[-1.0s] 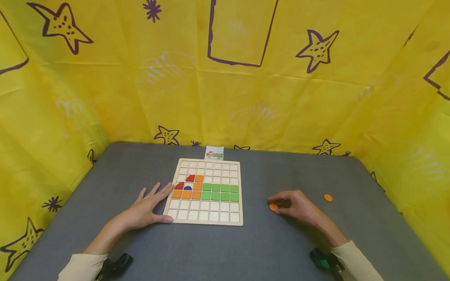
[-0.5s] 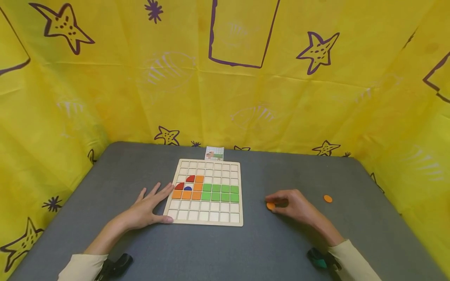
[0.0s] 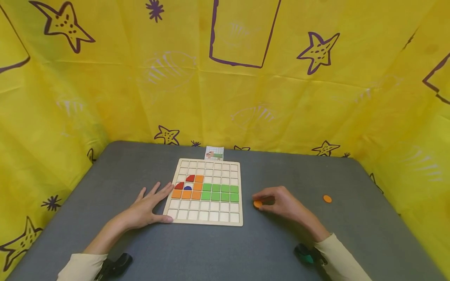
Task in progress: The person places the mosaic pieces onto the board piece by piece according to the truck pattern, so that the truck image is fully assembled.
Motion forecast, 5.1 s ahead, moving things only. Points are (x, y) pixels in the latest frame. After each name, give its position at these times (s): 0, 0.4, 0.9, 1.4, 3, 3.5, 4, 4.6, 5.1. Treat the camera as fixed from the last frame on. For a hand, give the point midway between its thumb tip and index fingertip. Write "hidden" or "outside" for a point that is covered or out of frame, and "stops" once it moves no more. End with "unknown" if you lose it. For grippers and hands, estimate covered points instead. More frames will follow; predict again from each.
round orange mosaic piece: (258, 204) (244, 201) (226, 200) (212, 201) (185, 204) stops
right hand: (253, 205) (239, 202) (221, 202) (206, 203) (176, 206) (176, 207) (179, 206) (207, 205) (233, 199)

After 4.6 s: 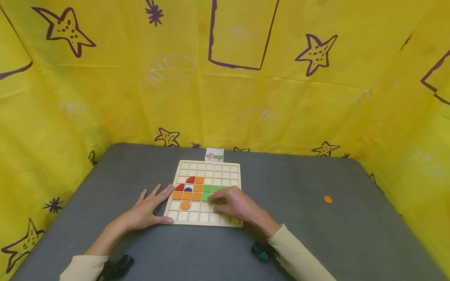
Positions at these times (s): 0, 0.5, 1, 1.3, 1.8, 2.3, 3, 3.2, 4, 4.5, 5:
round orange mosaic piece: (328, 199) (328, 199) (328, 199) (328, 199) hidden hidden (326, 198) (322, 198) (276, 195) (255, 198) (243, 198)
right hand: (207, 207) (233, 201) (255, 197) (269, 197) (297, 194) (322, 196) (324, 199) (320, 198) (276, 197) (252, 200) (239, 201)

